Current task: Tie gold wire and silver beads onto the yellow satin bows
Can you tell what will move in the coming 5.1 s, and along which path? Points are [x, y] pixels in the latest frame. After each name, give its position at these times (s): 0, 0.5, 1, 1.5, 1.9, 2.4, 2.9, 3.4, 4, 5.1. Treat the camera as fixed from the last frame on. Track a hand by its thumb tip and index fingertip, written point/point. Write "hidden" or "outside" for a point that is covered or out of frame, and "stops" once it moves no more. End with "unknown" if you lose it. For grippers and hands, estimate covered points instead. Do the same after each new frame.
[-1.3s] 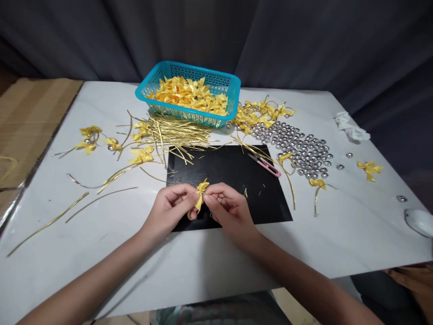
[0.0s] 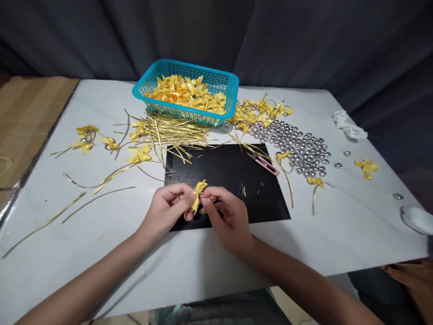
thin gold wire: [203, 200] [204, 201] [204, 201] [203, 200] [201, 197] [206, 196] [209, 188] [222, 198] [224, 186] [271, 170]
right hand: [204, 199]/[199, 200] [202, 199]/[199, 200] [202, 201]/[199, 201] [202, 200]/[199, 200] [201, 192]/[196, 189] [202, 177]/[201, 184] [221, 155]/[224, 168] [222, 164]/[220, 169] [242, 161]/[236, 170] unknown

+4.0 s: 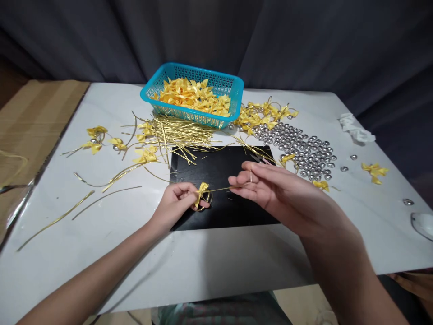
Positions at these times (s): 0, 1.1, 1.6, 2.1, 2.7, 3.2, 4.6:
thin gold wire: [229, 188] [276, 172] [276, 171] [232, 196] [217, 217] [221, 215] [249, 199]

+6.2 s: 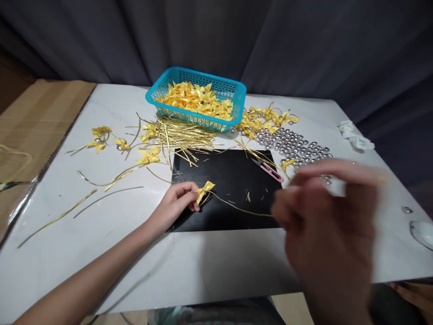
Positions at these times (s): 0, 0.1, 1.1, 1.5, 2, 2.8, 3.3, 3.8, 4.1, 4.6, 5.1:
yellow satin bow: [205, 190] [206, 190] [208, 194] [207, 196] [209, 197] [202, 187] [204, 205] [210, 200] [204, 189] [204, 190] [216, 211]
thin gold wire: [244, 210] [229, 209] [206, 202] [206, 202] [207, 204] [215, 192] [218, 215] [221, 192] [210, 203] [208, 206] [221, 219]
left hand: [200, 193]/[198, 204] [201, 194]/[199, 205] [206, 196]/[202, 209] [204, 193]/[196, 210] [207, 195]/[200, 211] [197, 190]/[191, 203] [208, 205]/[201, 215] [207, 199]/[197, 213] [198, 188]/[193, 203] [198, 188]/[193, 202] [215, 211]/[201, 223]
right hand: [280, 185]/[265, 178] [260, 187]/[247, 182] [207, 201]/[211, 212] [205, 202]/[214, 213] [205, 205]/[212, 212] [221, 191]/[219, 195] [209, 197]/[208, 202] [222, 181]/[221, 185] [228, 212]/[216, 209] [232, 221]/[216, 214] [209, 187]/[207, 190]

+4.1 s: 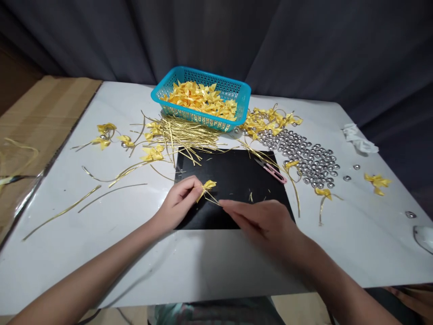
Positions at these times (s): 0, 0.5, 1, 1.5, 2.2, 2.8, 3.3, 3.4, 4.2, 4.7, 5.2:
yellow satin bow: [208, 187] [208, 188] [220, 210] [215, 201] [211, 194] [211, 191] [210, 191] [210, 191] [208, 191] [203, 195] [201, 192]
thin gold wire: [214, 201] [212, 204] [225, 217] [226, 192] [210, 210] [205, 221] [204, 219] [203, 219] [214, 201] [206, 197] [205, 196]
left hand: [203, 186]/[196, 201] [203, 186]/[197, 200] [219, 209]/[205, 220] [212, 200]/[202, 214] [207, 191]/[199, 206] [207, 192]/[201, 206] [205, 190]/[200, 205] [206, 191]/[200, 204] [204, 190]/[196, 203] stops
right hand: [232, 210]/[220, 207] [236, 219]/[219, 212] [213, 185]/[211, 188] [231, 182]/[227, 184] [225, 224]/[213, 222] [204, 201]/[208, 214] [204, 200]/[208, 216] [205, 200]/[208, 215] [218, 186]/[219, 192] [202, 185]/[205, 190] [201, 186]/[205, 190]

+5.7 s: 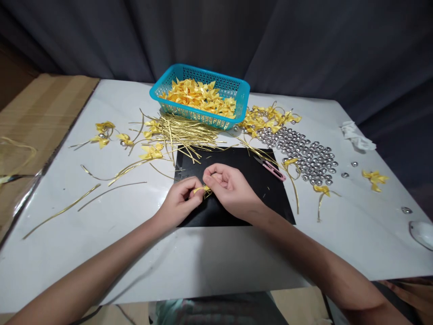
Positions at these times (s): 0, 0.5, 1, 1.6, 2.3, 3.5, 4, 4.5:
yellow satin bow: [205, 190] [204, 183] [200, 180] [215, 202] [205, 185] [201, 192] [201, 191] [204, 188]
thin gold wire: [207, 193] [225, 192] [221, 192] [216, 182] [218, 202] [202, 204] [203, 202] [204, 200]
left hand: [207, 189]/[196, 200] [204, 186]/[195, 198] [198, 181]/[190, 193] [212, 201]/[201, 212] [201, 184]/[195, 197] [201, 185]/[194, 201] [206, 186]/[196, 202] [204, 187]/[195, 201]
right hand: [202, 177]/[205, 181] [228, 203]/[238, 211] [231, 205]/[231, 211] [219, 172]/[219, 176] [234, 216]/[220, 211] [202, 181]/[204, 184] [201, 182]/[204, 186] [200, 175]/[204, 177]

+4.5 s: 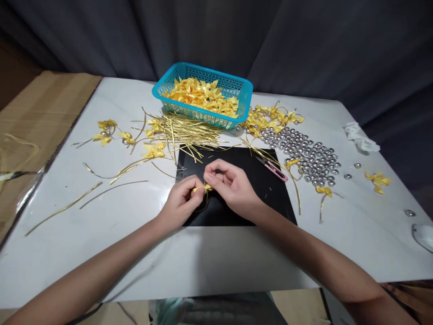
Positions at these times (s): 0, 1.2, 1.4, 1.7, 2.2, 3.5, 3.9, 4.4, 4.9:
thin gold wire: [206, 200] [251, 150] [250, 149] [242, 169] [252, 173] [251, 173] [256, 180] [259, 161] [259, 170]

